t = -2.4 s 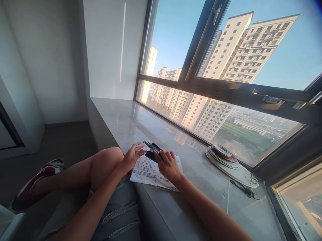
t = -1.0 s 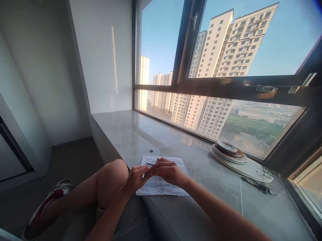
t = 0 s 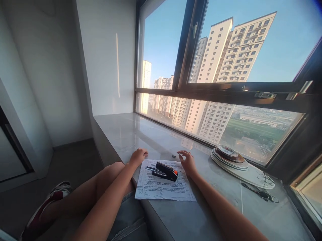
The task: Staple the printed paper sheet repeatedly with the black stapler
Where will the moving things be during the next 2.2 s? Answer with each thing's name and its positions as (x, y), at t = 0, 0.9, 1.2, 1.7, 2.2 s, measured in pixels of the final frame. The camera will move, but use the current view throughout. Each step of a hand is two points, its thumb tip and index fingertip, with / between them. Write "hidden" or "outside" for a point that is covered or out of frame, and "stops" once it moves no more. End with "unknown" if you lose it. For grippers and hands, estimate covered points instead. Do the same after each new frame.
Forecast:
left hand: (147, 154)/(149, 156) (149, 164)/(152, 163) (150, 166)/(153, 165) stops
right hand: (178, 154)/(175, 153) (164, 166)/(160, 162) stops

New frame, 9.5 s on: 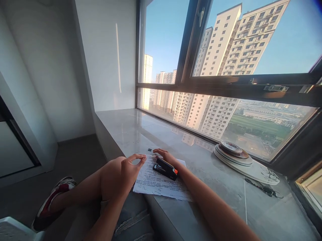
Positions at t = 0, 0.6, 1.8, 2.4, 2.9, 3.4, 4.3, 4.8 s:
black stapler: (166, 169) (169, 167) (188, 169) (185, 166) (183, 166) (181, 166) (198, 152) (157, 161)
left hand: (146, 157)/(146, 157) (146, 165)/(149, 162) (145, 165)/(148, 162) (146, 165)/(148, 161) (145, 165)/(147, 162) (145, 165)/(147, 162) (145, 165)/(147, 161) (148, 168)/(145, 156)
right hand: (156, 157)/(152, 154) (171, 172)/(168, 167) (186, 171)/(180, 165) (182, 168)/(176, 164) (168, 153)/(171, 161) (170, 157)/(171, 161) (195, 154)/(196, 154) (156, 163)/(158, 160)

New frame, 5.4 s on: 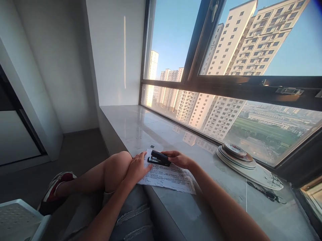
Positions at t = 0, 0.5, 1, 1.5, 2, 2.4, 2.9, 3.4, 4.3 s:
black stapler: (159, 159) (159, 159) (154, 153) (154, 153) (161, 158) stops
left hand: (151, 164)/(148, 152) (150, 163)/(148, 153) (132, 150)/(137, 144) (139, 152)/(143, 150) (139, 153)/(138, 148) (152, 158)/(149, 155) (145, 155)/(146, 157) (144, 149)/(145, 150) (149, 149)/(150, 146)
right hand: (169, 159)/(160, 154) (168, 159)/(160, 154) (161, 158)/(154, 152) (163, 157)/(155, 151) (163, 161)/(162, 156) (153, 166)/(152, 158) (172, 145)/(170, 146) (175, 146)/(173, 147) (161, 162)/(160, 156)

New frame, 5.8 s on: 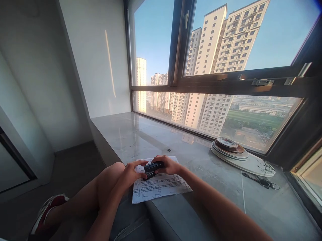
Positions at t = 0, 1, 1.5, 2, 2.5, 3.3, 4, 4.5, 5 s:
black stapler: (152, 169) (135, 177) (135, 177) (135, 177) (135, 177) (191, 166) (179, 171) (181, 171) (174, 174)
printed paper sheet: (160, 181) (174, 182) (163, 183) (145, 183) stops
small strip of staples: (169, 149) hidden hidden (149, 152) stops
left hand: (145, 174)/(148, 162) (135, 159)/(141, 160) (128, 156)/(133, 158) (132, 158)/(137, 162) (146, 170)/(149, 167) stops
right hand: (156, 173)/(153, 166) (168, 158)/(164, 153) unknown

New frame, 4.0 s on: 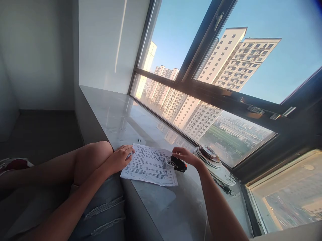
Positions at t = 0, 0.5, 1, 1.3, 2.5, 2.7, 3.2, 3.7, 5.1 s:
black stapler: (178, 164) (179, 165) (174, 165) (172, 165) (166, 163) (165, 164) (175, 161) (180, 149) (165, 159)
left hand: (132, 156)/(136, 154) (131, 157)/(135, 154) (132, 156)/(136, 155) (132, 157)/(136, 155) (132, 157)/(135, 155) (132, 157)/(135, 155) (132, 156)/(135, 155) (132, 156)/(135, 155) (138, 164)/(140, 152)
right hand: (172, 155)/(173, 157) (170, 161)/(172, 161) (162, 150)/(168, 158) (162, 152)/(167, 157) (161, 155)/(163, 159) (159, 155)/(161, 158) (172, 167)/(171, 160) (176, 150)/(181, 155) (163, 160)/(156, 159)

